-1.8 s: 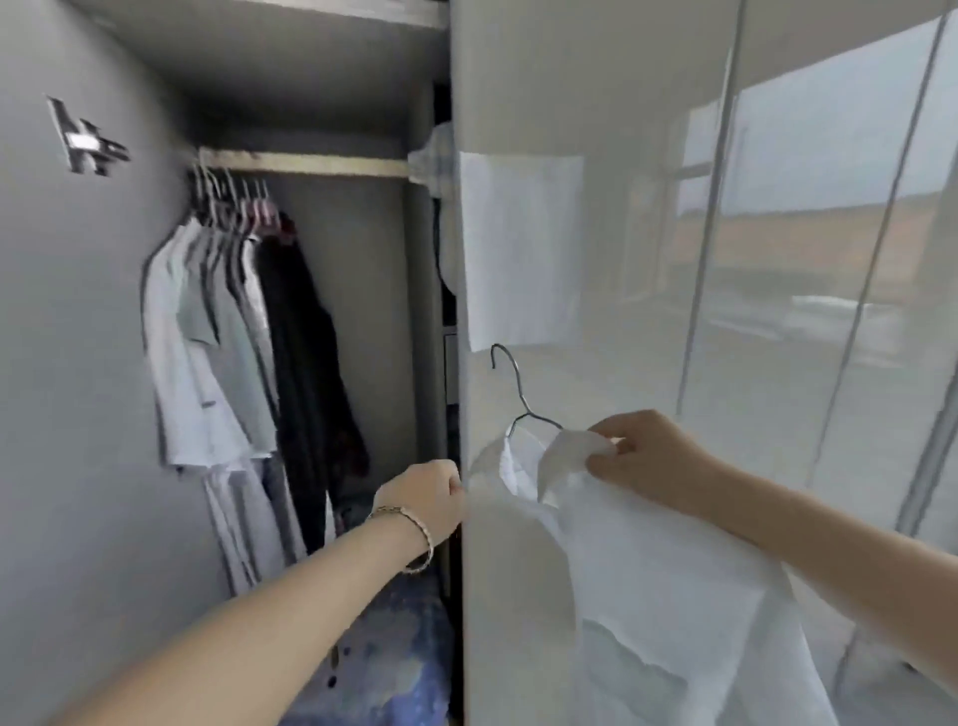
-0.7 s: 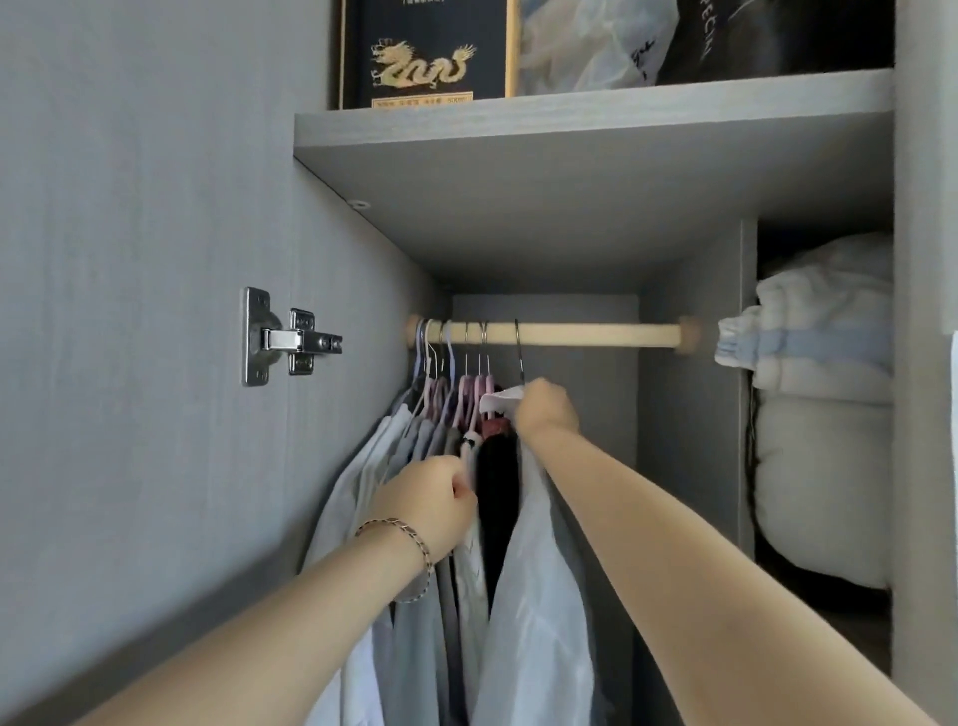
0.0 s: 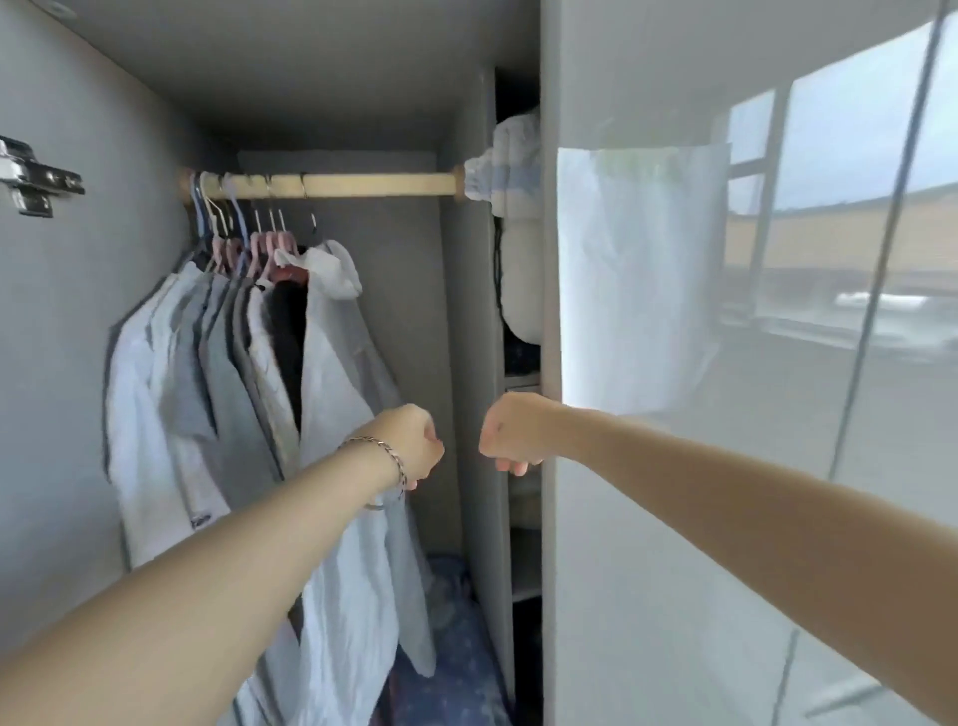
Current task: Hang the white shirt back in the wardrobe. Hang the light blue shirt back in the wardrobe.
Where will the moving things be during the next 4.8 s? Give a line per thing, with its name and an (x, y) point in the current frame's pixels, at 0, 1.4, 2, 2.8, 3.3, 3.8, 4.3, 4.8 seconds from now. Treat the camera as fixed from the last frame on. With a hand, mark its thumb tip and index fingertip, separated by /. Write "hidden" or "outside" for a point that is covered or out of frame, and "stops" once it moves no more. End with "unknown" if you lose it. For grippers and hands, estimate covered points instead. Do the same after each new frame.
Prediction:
light blue shirt: hidden hidden hidden hidden hidden outside (425, 447) (391, 394)

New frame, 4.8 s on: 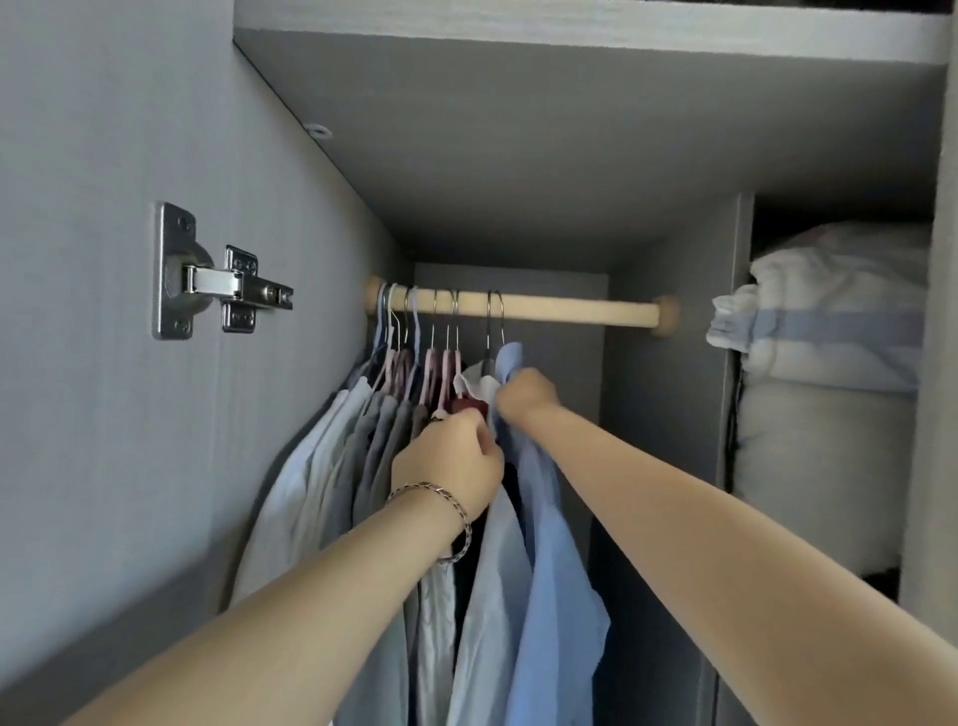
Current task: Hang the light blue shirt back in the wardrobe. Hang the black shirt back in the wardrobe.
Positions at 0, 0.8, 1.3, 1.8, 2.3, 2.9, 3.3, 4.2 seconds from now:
light blue shirt: (554, 584) (459, 618) stops
left hand: (478, 435)/(487, 444) outside unknown
right hand: (509, 390)/(516, 384) outside unknown

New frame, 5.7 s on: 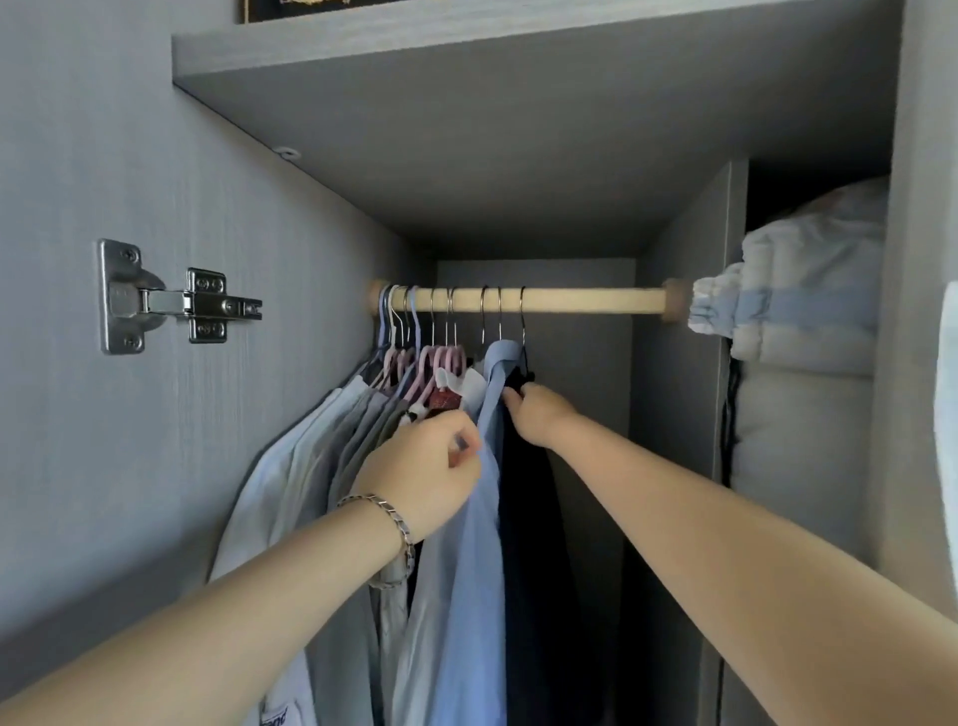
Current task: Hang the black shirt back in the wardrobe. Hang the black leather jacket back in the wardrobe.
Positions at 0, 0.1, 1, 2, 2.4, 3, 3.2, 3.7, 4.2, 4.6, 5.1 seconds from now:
black shirt with V emblem: (539, 569) (545, 591) hidden hidden hidden hidden hidden hidden hidden hidden hidden
left hand: (470, 451)/(481, 456) (500, 480)/(498, 494) unknown
right hand: (511, 383)/(522, 400) (529, 400)/(540, 424) unknown

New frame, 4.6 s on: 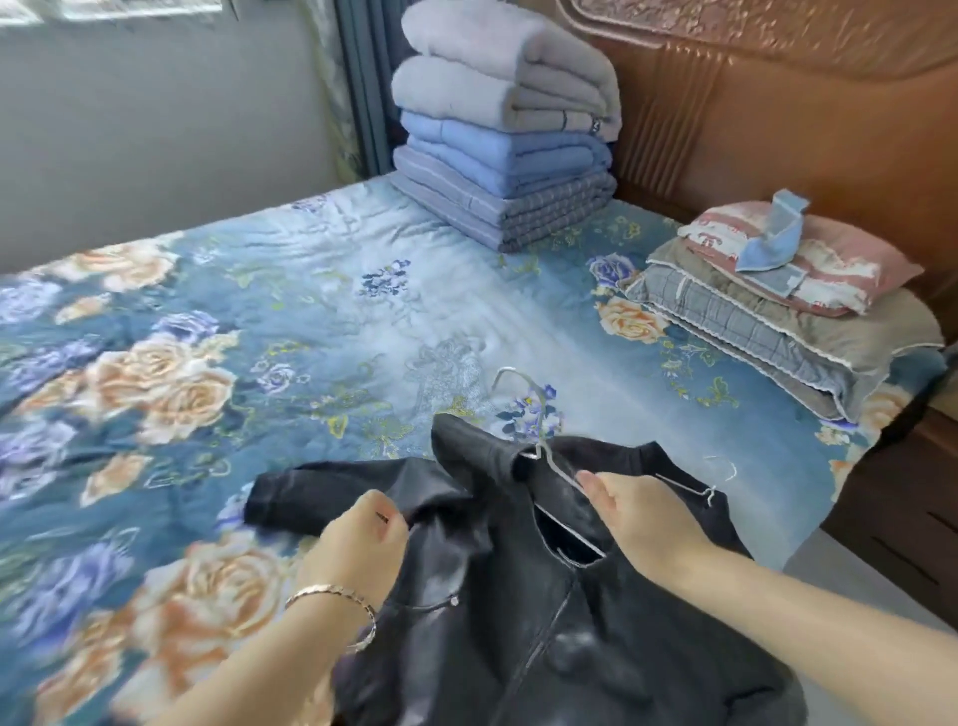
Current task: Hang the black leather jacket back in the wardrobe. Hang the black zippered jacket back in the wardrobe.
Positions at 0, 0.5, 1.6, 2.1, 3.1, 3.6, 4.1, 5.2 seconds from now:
black leather jacket: (554, 629) (180, 691) hidden hidden hidden hidden hidden hidden

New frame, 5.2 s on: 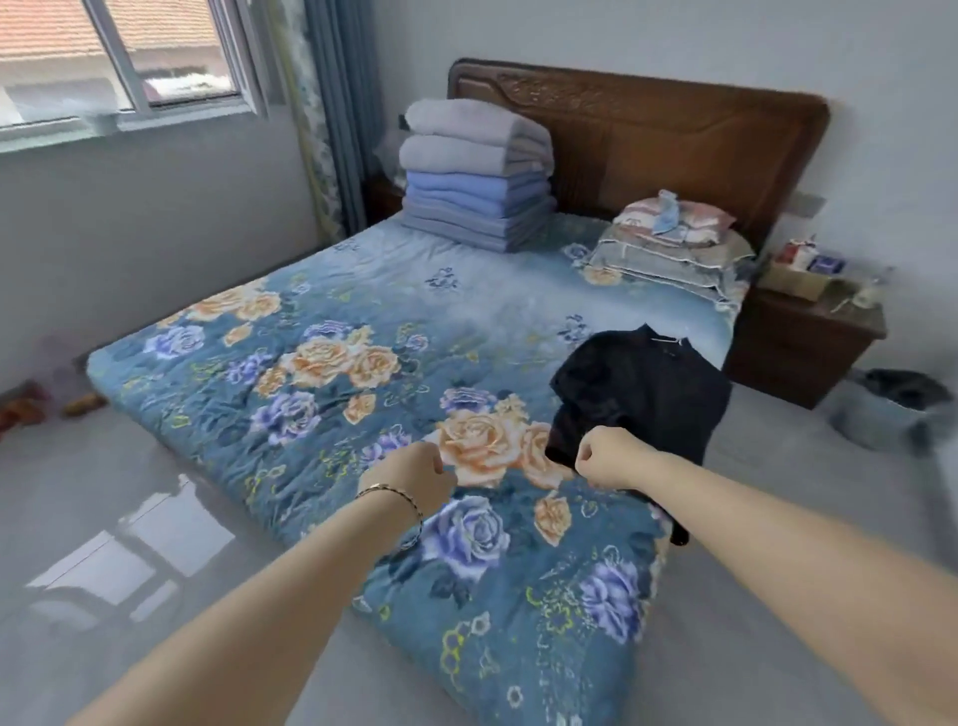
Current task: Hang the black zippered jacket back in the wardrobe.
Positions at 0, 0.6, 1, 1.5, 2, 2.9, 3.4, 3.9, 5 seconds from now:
black zippered fabric jacket: (647, 401) (647, 401) (647, 401) (647, 401) (658, 420) (668, 362) (647, 323) (474, 414) hidden
left hand: (444, 466)/(437, 479) (719, 375)/(723, 379) (757, 324)/(760, 328) (696, 292)/(694, 297) (657, 328)/(655, 331) (639, 310)/(636, 312) (603, 314)/(597, 317) (474, 481)/(478, 474) unknown
right hand: (583, 458)/(592, 476) (841, 403)/(841, 414) (833, 354)/(841, 352) (753, 319)/(751, 323) (680, 340)/(684, 343) (665, 284)/(675, 291) (629, 204)/(638, 221) (458, 247)/(476, 267) unknown

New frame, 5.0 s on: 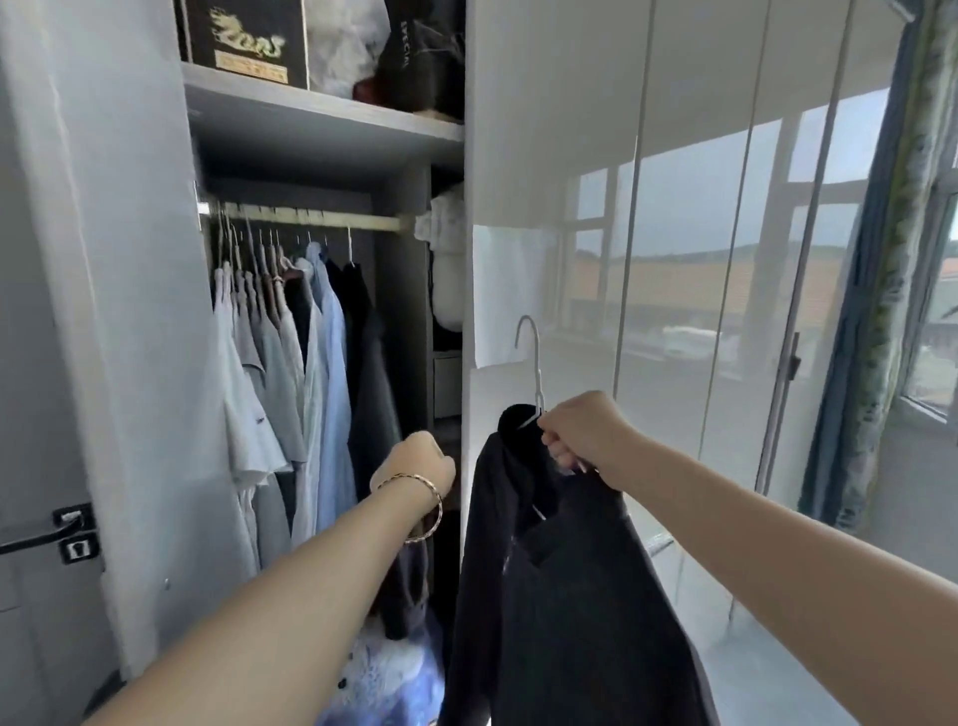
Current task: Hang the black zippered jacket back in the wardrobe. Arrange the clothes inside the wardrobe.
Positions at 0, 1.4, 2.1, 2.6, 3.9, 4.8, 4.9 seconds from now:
white shirt: (308, 434) (308, 434) (308, 434) (298, 392) (392, 341) stops
light blue shirt: (335, 412) (335, 412) (357, 348) (405, 350) stops
black shirt with V emblem: (350, 374) (350, 374) (350, 374) (371, 356) (386, 269) stops
black leather jacket: (377, 419) (377, 419) (402, 313) (396, 273) stops
black zippered fabric jacket: (576, 599) (396, 338) (417, 335) (411, 282) stops
black garment with red collar: (298, 314) (298, 314) (298, 314) (298, 314) (326, 333) (372, 336) (369, 331)
white knit sweater: (289, 344) (289, 344) (289, 344) (289, 344) (309, 350) (348, 347) (348, 347)
taupe gray garment: hidden (279, 299) (279, 299) (279, 299) (307, 333) (333, 330) (333, 330)
left hand: (434, 458)/(441, 462) (343, 272)/(334, 268) (375, 286)/(375, 272) (340, 258)/(341, 251) (320, 282)/(317, 272) (301, 264)/(292, 269) (281, 274)/(265, 260)
right hand: (545, 428)/(545, 433) (351, 262)/(360, 246) (383, 272)/(384, 262) (361, 256)/(359, 248) (308, 276)/(304, 279) (353, 275)/(350, 279) (348, 273)/(346, 272)

